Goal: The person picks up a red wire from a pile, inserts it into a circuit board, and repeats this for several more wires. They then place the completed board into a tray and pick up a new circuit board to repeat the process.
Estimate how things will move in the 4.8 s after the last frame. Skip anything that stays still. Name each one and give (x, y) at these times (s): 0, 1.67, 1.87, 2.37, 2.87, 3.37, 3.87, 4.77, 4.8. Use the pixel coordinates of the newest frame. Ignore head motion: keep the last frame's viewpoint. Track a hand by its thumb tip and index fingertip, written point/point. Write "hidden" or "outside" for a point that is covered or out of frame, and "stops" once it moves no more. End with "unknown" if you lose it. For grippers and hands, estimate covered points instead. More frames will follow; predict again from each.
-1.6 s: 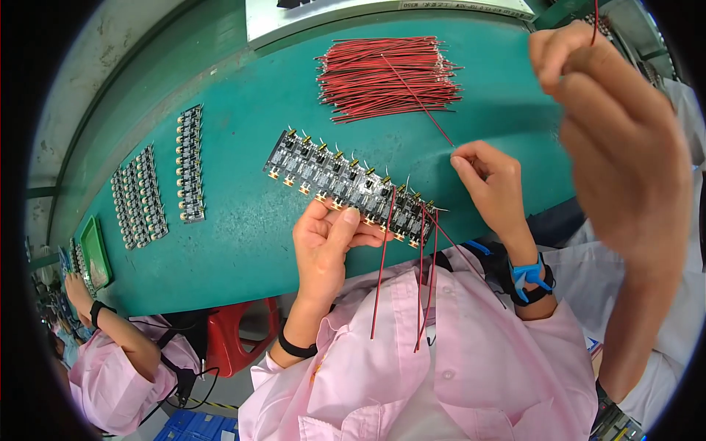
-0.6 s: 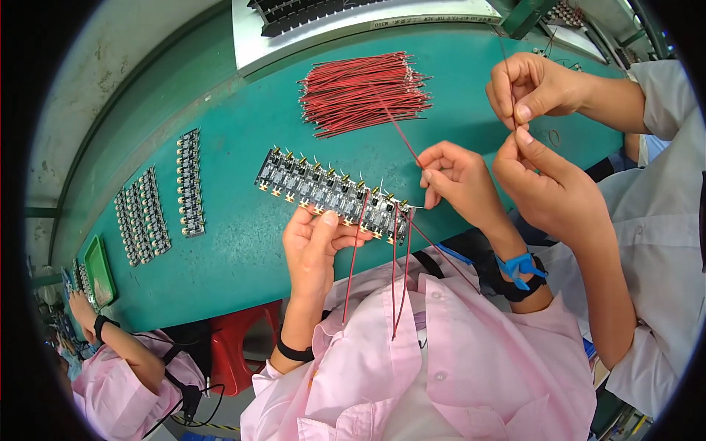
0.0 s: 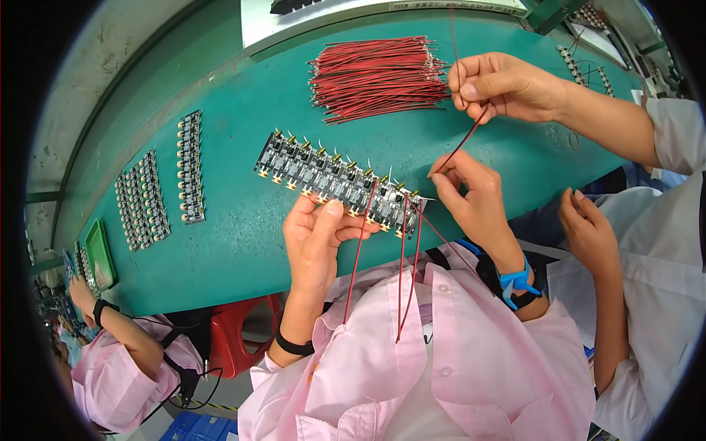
black circuit board strip: (339, 184) (363, 189) (363, 188) (362, 187) (360, 187) (359, 187) (351, 186) (347, 191) (346, 191)
red wire: (463, 141) (432, 96) (433, 96) (435, 97) (436, 98) (433, 108) (361, 257) (330, 244) (329, 245)
left hand: (336, 201)/(335, 198) (373, 212)/(372, 208) (374, 213)/(373, 210) (375, 212)/(373, 209) (371, 211)/(371, 205) (371, 212)/(371, 206) (362, 205)/(368, 201) (340, 206)/(345, 203) (339, 206)/(345, 203)
right hand: (435, 179)/(439, 178) (410, 170)/(419, 173) (409, 169)/(419, 172) (410, 168)/(419, 171) (410, 169)/(417, 170) (406, 177)/(414, 175) (414, 182)/(401, 180) (425, 78)/(424, 68) (428, 76)/(427, 67)

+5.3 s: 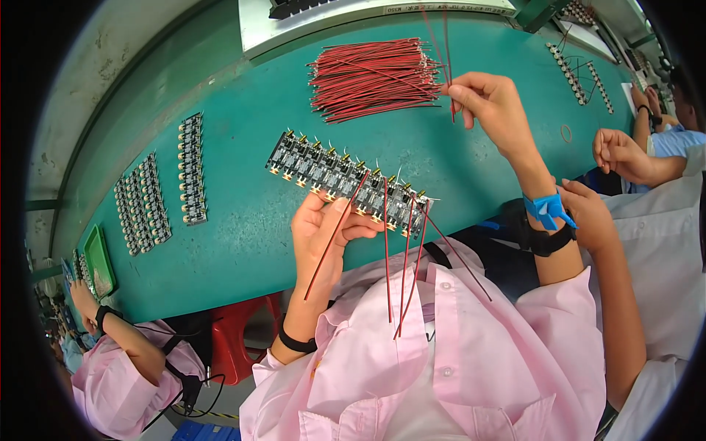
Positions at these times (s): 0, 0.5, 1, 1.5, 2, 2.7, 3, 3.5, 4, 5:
black circuit board strip: (347, 183) (343, 188) (347, 189) (349, 185) (373, 193) (372, 194) (372, 192) (369, 191) (368, 190) (360, 189)
red wire: (333, 235) (329, 242) (331, 244) (344, 243) (383, 266) (389, 267) (388, 266) (389, 263) (389, 262) (357, 252)
red wire: (449, 64) (472, 99) (481, 126) (485, 118) (405, 84) (414, 89) (416, 89) (416, 87) (420, 91) (362, 258)
red wire: (435, 46) (389, 107) stops
left hand: (343, 199)/(348, 196) (336, 203)/(339, 200) (342, 205)/(342, 203) (347, 202)/(350, 199) (380, 218)/(380, 213) (384, 219)/(389, 207) (382, 218)/(387, 206) (382, 216)/(384, 210) (382, 216)/(384, 210) (362, 208)/(368, 209)
right hand: (449, 93)/(445, 98) (461, 132)/(460, 138) (462, 170)/(464, 170) (460, 169)/(465, 170) (399, 165)/(415, 165) (400, 169)/(414, 169) (400, 165)/(412, 167) (399, 167)/(412, 166) (396, 168)/(410, 169) (397, 178)/(385, 175)

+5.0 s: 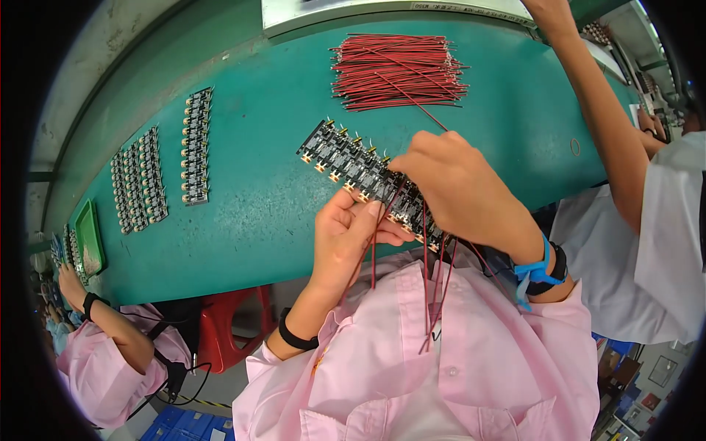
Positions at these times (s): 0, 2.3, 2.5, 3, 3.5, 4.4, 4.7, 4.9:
black circuit board strip: (375, 181) (372, 178) (373, 180) (395, 190) stops
red wire: (367, 245) (355, 237) (357, 238) (406, 265) (409, 265) (416, 263) stops
red wire: (374, 251) (359, 243) (361, 247) (431, 264) (433, 263) (440, 260) stops
red wire: (414, 101) (510, 134) (508, 129) (462, 84) (452, 84) (451, 84) (442, 83) (443, 87)
left hand: (376, 200)/(382, 202) (365, 193)/(373, 189) (368, 195)/(374, 189) (402, 216)/(398, 215) (407, 219)/(403, 217) (409, 220)/(407, 214) (406, 220)/(409, 205) (410, 218)/(407, 214)
right hand: (416, 173)/(405, 168) (479, 161)/(479, 158) (479, 163)/(481, 162) (432, 156)/(437, 159) (422, 157)/(431, 160) stops

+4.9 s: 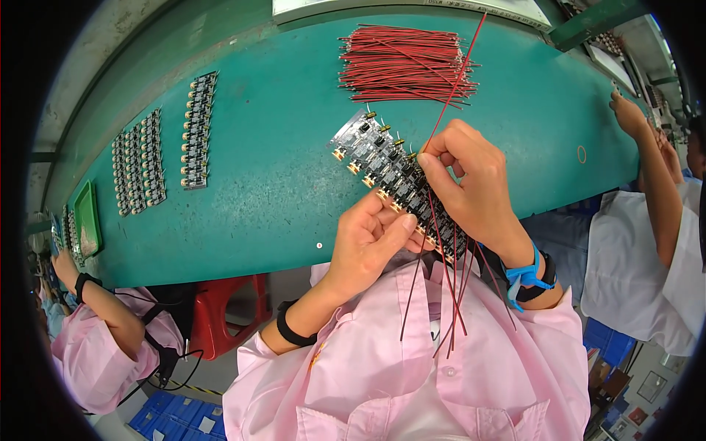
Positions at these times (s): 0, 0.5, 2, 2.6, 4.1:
black circuit board strip: (402, 184) (398, 183) (375, 177) stops
red wire: (419, 260) (420, 256) (336, 225) (333, 221) (341, 224)
red wire: (443, 256) (450, 251) (331, 232) (325, 226) (340, 230)
red wire: (457, 83) (450, 101) (296, 181) (293, 176) (298, 182)
red wire: hidden hidden hidden (521, 123) (504, 109)
left hand: (412, 215)/(410, 211) (410, 215)/(410, 213) (357, 194)/(371, 178) (356, 186)/(361, 182) (358, 188)/(372, 182)
right hand: (430, 156)/(438, 159) (422, 162)/(432, 163) (463, 71)/(465, 63) (494, 151)/(492, 150) (484, 155)/(490, 158)

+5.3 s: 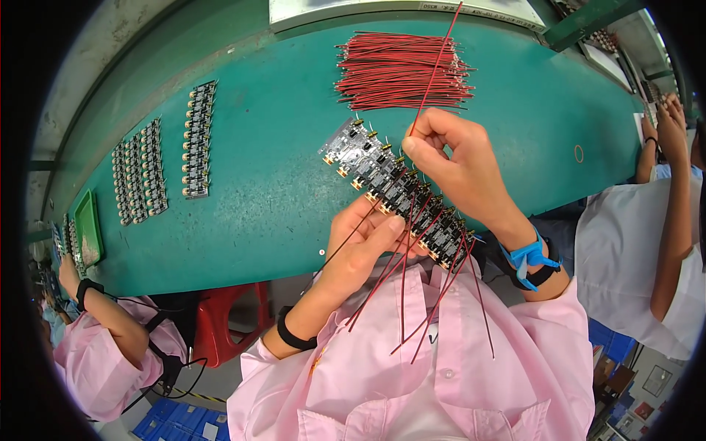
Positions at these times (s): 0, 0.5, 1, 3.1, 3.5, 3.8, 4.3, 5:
red wire: (387, 262) (394, 267) (397, 267) (408, 270) (409, 269) (410, 268) (412, 265) (359, 244)
red wire: (404, 265) (412, 265) (420, 263) (436, 261) (437, 260) (438, 259) (439, 254) (389, 241)
red wire: (351, 235) (360, 240) (368, 239) (390, 228) (390, 227) (390, 225) (392, 216) (308, 196)
red wire: (435, 69) (427, 69) (430, 68) (434, 70) (433, 71) (437, 67) (448, 87) (312, 195)
left hand: (397, 218)/(405, 206) (402, 219)/(410, 202) (404, 216)/(410, 206) (407, 214)/(404, 219) (407, 214)/(404, 218) (406, 213)/(408, 215) (406, 213)/(408, 215) (378, 203)/(384, 206)
right hand: (410, 146)/(423, 150) (405, 146)/(418, 149) (406, 145)/(418, 149) (407, 142)/(417, 148) (406, 142)/(417, 148) (405, 144)/(416, 145) (405, 150)/(412, 147) (417, 145)/(408, 139)

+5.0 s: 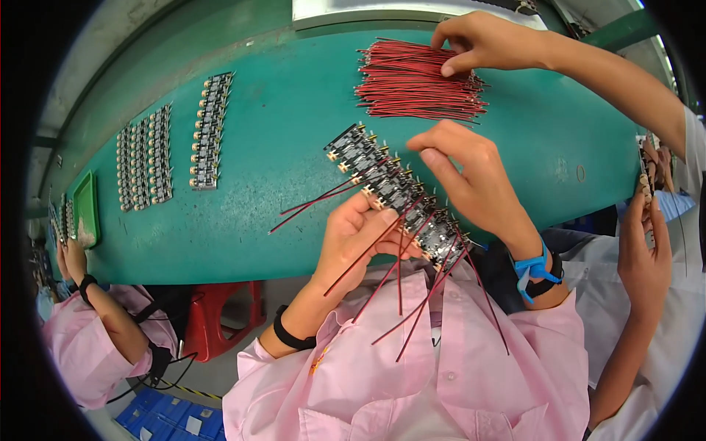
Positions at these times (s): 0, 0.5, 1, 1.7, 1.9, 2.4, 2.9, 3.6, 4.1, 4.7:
black circuit board strip: (398, 195) (370, 192) (368, 192) (405, 190) (404, 186) (407, 192) (410, 187) (424, 205) stops
red wire: (370, 248) (328, 237) (327, 239) (366, 232) (367, 234) (375, 241) (393, 256) (411, 280) (416, 280) (420, 282)
red wire: (399, 247) (344, 239) (343, 245) (381, 241) (382, 243) (395, 250) (421, 256) (443, 276) (447, 275) (450, 275)
red wire: (322, 197) (289, 190) (288, 194) (326, 187) (323, 190) (333, 196) (387, 236) (405, 257) (411, 256) (417, 255)
red wire: (325, 196) (286, 188) (285, 192) (328, 180) (325, 184) (334, 190) (358, 213) (393, 247) (396, 248) (401, 249)
red wire: hidden hidden (467, 84) (507, 132) (498, 140) (508, 137) (520, 113) (456, 77) (461, 81) (456, 77)
left hand: (391, 209)/(396, 212) (355, 205)/(367, 195) (352, 207)/(362, 201) (392, 203)/(402, 196) (393, 202)/(402, 195) (398, 205)/(406, 201) (410, 206)/(414, 203) (429, 227)/(429, 229) stops
right hand: (433, 156)/(425, 149) (468, 122)/(471, 117) (484, 142)/(489, 141) (485, 172)/(489, 175) (482, 176)/(487, 176) (486, 176)/(490, 178) (482, 164)/(487, 169) (429, 148)/(441, 154) stops

